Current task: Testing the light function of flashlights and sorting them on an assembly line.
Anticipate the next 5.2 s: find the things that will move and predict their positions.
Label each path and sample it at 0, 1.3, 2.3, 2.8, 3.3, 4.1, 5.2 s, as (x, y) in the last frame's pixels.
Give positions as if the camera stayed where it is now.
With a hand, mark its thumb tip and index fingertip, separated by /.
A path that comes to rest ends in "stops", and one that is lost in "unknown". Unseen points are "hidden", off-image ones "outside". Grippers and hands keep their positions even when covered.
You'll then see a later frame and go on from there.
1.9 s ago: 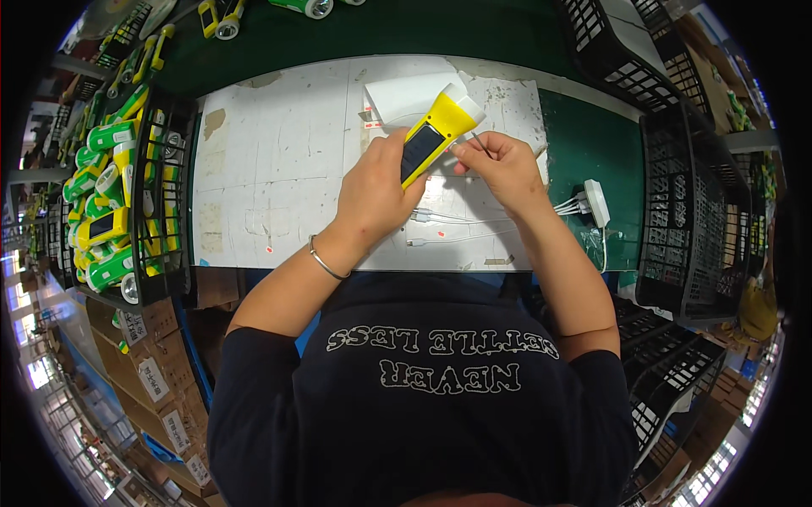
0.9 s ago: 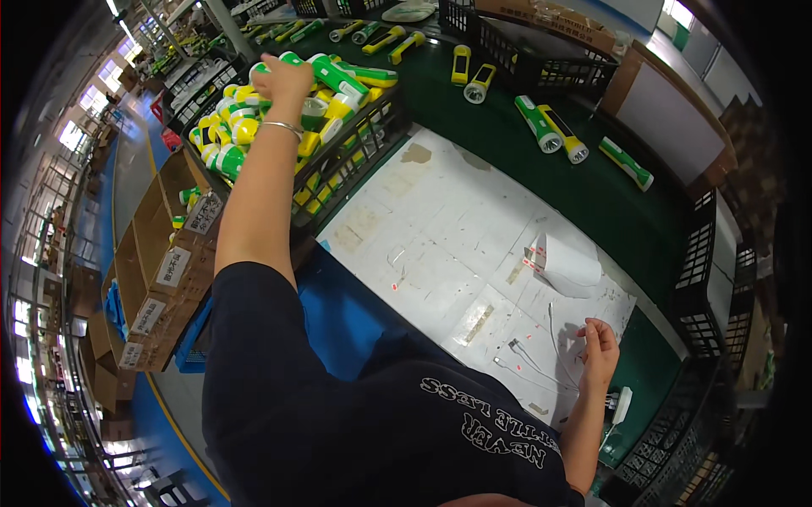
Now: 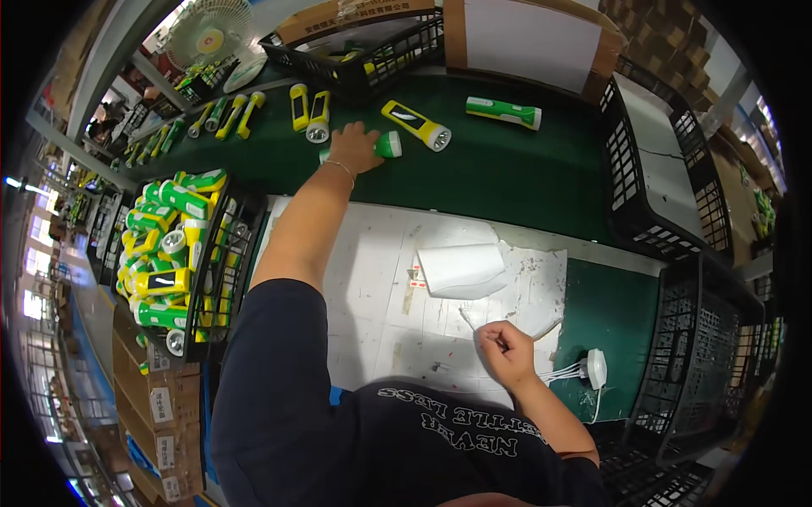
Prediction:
green and yellow flashlight: (364, 148) (465, 318) (463, 339) (434, 324) (462, 313) (283, 223) (114, 268)
white charging cable: (480, 332) (481, 344) (515, 335) (478, 321) (488, 323) (495, 327) (490, 301)
left hand: (377, 158)/(377, 132) (478, 286)/(482, 286) (456, 353)/(468, 313) (434, 359)/(438, 315) (458, 343)/(456, 295) (315, 244)/(271, 213) (116, 258)/(105, 262)
right hand: (483, 340)/(482, 335) (482, 353)/(488, 349) (496, 346)/(510, 298) (470, 333)/(481, 304) (481, 328)/(485, 328) (497, 324)/(498, 325) (487, 298)/(486, 290)

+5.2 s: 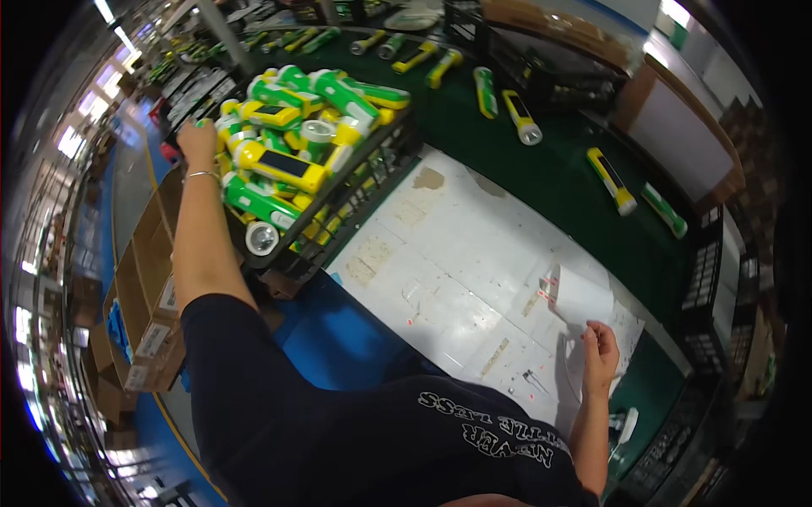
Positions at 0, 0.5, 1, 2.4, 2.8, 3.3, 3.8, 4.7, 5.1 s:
green and yellow flashlight: (521, 117) (530, 119) (575, 136) (566, 385) (555, 386) (566, 378) (575, 357) (575, 359) (557, 358)
white charging cable: (586, 335) (553, 348) (558, 350) (585, 401) (585, 401) (585, 401) (574, 375) (607, 374) (595, 377)
left hand: (212, 118)/(194, 117) (529, 145)/(537, 117) (562, 132)/(551, 113) (600, 325)/(603, 334) (600, 361)/(598, 350) (589, 353)/(588, 358) (594, 340)/(591, 335) (568, 369)/(579, 344) (513, 364)/(530, 342)
right hand: (587, 331)/(586, 324) (550, 351)/(554, 344) (556, 355)/(556, 349) (540, 410)/(528, 396) (509, 406)/(501, 406) (537, 390)/(526, 388) (562, 386)/(570, 392) (588, 378)/(607, 347) (576, 388)/(596, 343)

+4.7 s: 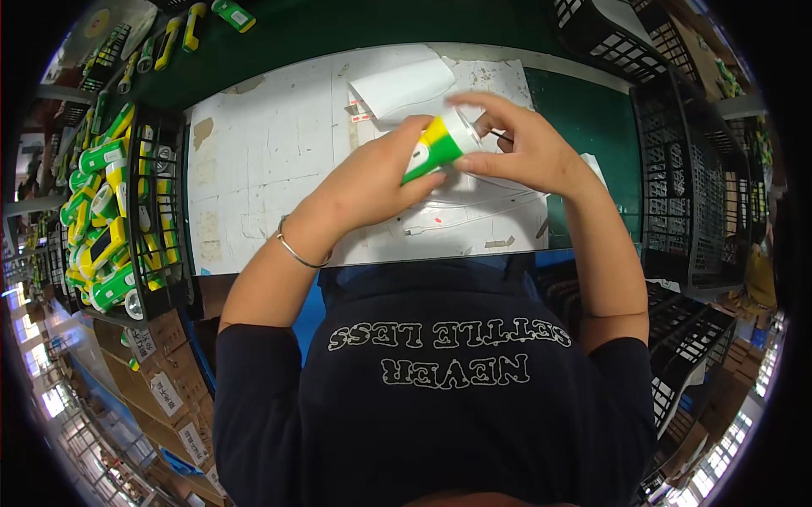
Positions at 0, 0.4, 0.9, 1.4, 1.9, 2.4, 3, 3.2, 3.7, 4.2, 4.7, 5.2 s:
green and yellow flashlight: (429, 150) (410, 166) (394, 129) (422, 126) (451, 184) (433, 168) (420, 148) (428, 136) (710, 134) (666, 131) (652, 135) (652, 135)
green and yellow flashlight: outside outside outside outside outside outside outside outside outside outside outside (459, 80)
white charging cable: (497, 137) (485, 150) (442, 140) (455, 141) (483, 162) stops
left hand: (433, 166)/(429, 131) (372, 210)/(377, 173) (406, 176)/(381, 130) (412, 169)/(397, 121) (443, 228)/(445, 175) (437, 147)/(443, 137) (417, 113)/(436, 119) (419, 107)/(440, 117) (376, 73)/(401, 58) outside outside (455, 39)/(475, 57)
right hand: (468, 157)/(468, 108) (466, 178)/(450, 115) (439, 147)/(442, 147) (449, 139)/(449, 145) (488, 115)/(475, 106) (515, 89)/(492, 100) (456, 175)/(463, 186) (436, 197)/(444, 203) (694, 151)/(696, 172) (677, 157)/(672, 175) (698, 163)/(697, 162) (627, 112)/(619, 94)

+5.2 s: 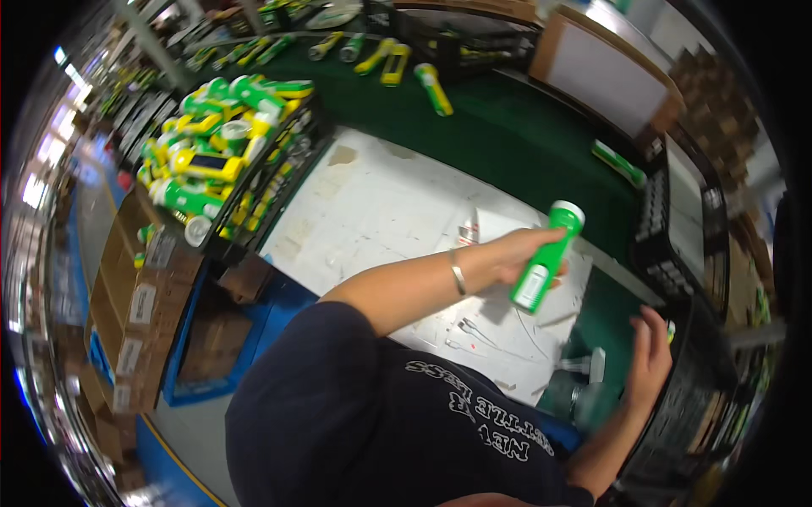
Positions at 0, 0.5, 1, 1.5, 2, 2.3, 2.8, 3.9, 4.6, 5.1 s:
green and yellow flashlight: (547, 256) (511, 284) (515, 293) (501, 281) (497, 297) (508, 300) (494, 276) (516, 281) (613, 329) (636, 377)
green and yellow flashlight: (434, 90) (434, 90) (434, 90) (434, 90) (434, 90) (434, 90) (434, 90) (434, 90) (434, 90) (456, 99)
white charging cable: (529, 335) (529, 335) (529, 335) (529, 335) (529, 335) (529, 335) (516, 285) (531, 302) (524, 325) (524, 325)
left hand: (562, 227)/(567, 245) (526, 253)/(534, 272) (528, 268)/(533, 278) (508, 240)/(519, 259) (517, 288)/(516, 276) (484, 316)/(498, 286) (482, 313)/(488, 282) (487, 309)/(499, 266) (541, 266)/(555, 226) (492, 143)/(483, 120)
right hand: (643, 329)/(646, 314) (545, 331)/(546, 335) (526, 329)/(531, 328) (470, 380)/(482, 380) (535, 296)/(548, 323) (527, 318)/(539, 282) (510, 288)/(523, 276) (522, 302)/(523, 308) (579, 354)/(602, 329) (666, 387)/(662, 400)

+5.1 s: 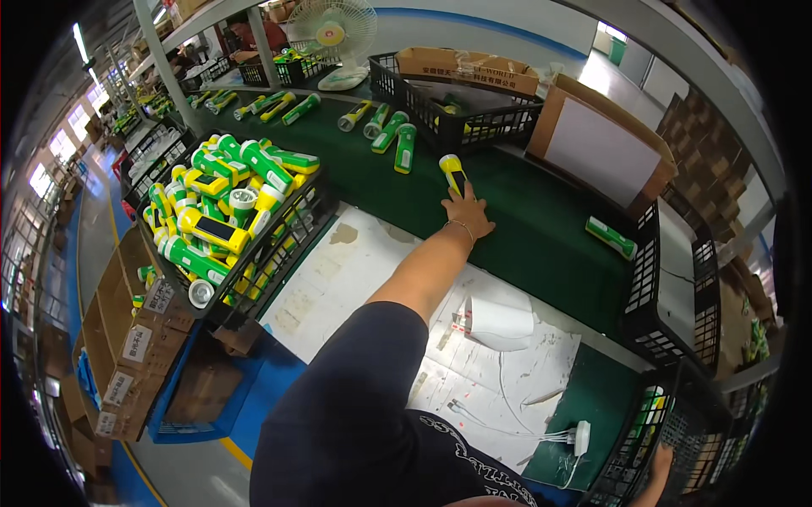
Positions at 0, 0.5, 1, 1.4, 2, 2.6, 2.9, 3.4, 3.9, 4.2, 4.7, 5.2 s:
green and yellow flashlight: (625, 456) (640, 484) (649, 501) stops
green and yellow flashlight: (455, 180) (478, 224) (496, 368) (504, 381) (493, 368) (500, 387) (487, 391) (483, 394) (476, 365) (489, 372) (498, 366) (496, 386)
white charging cable: (505, 395) (505, 395) (505, 395) (505, 395) (505, 395) (505, 395) (505, 395) (505, 395) (503, 373) (509, 386) stops
left hand: (488, 224)/(481, 200) (476, 228)/(475, 204) (503, 342)/(511, 355) (512, 357)/(517, 364) (492, 328)/(508, 343) (506, 364)/(515, 361) (502, 385)/(504, 371) (432, 408)/(445, 382) (466, 392)/(470, 355) (477, 400)/(480, 362) (474, 388)/(483, 350) (449, 403)/(472, 376)
right hand: (656, 442)/(653, 454) (663, 405)/(667, 399) (514, 419)/(524, 406) (517, 413)/(521, 413) (449, 455)/(463, 457) (484, 403)/(513, 416) (523, 386)/(536, 396) (505, 419)/(521, 372) (503, 373)/(508, 370) (506, 388)/(504, 389) (500, 386)/(499, 394) (531, 396)/(535, 373)

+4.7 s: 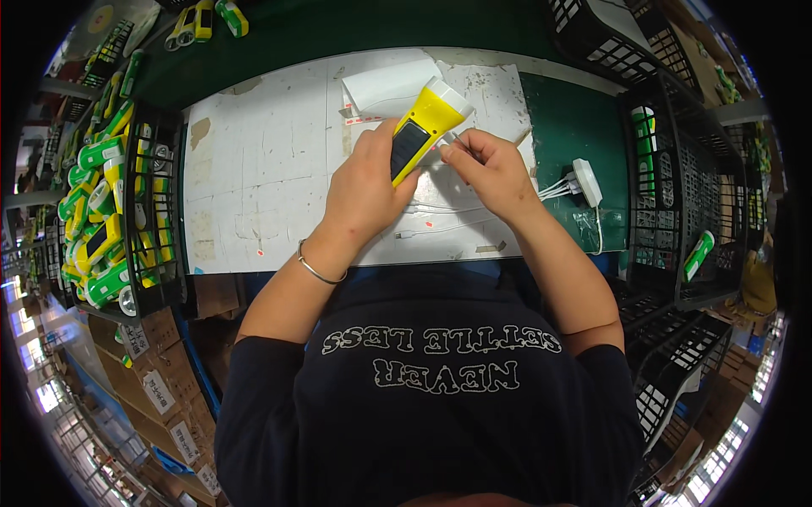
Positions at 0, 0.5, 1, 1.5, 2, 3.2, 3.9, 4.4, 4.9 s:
green and yellow flashlight: (422, 133) (431, 154) (454, 189) (455, 179) (457, 173) (445, 145) (659, 157) stops
green and yellow flashlight: outside outside outside outside outside outside outside outside (402, 66)
white charging cable: (452, 151) (429, 141) stops
left hand: (414, 176)/(392, 126) (383, 208)/(392, 161) (423, 257)/(453, 208) (451, 215)/(453, 163) (450, 205)/(448, 155) (414, 103)/(453, 101) (384, 90)/(401, 76) (374, 86)/(388, 76) (386, 54)/(426, 62)
right hand: (442, 156)/(450, 167) (481, 142)/(474, 116) (500, 123)/(490, 138) (475, 135)/(481, 140) (474, 138)/(475, 140) (462, 213)/(471, 203) (676, 72)/(685, 77) outside (446, 74)/(409, 37)

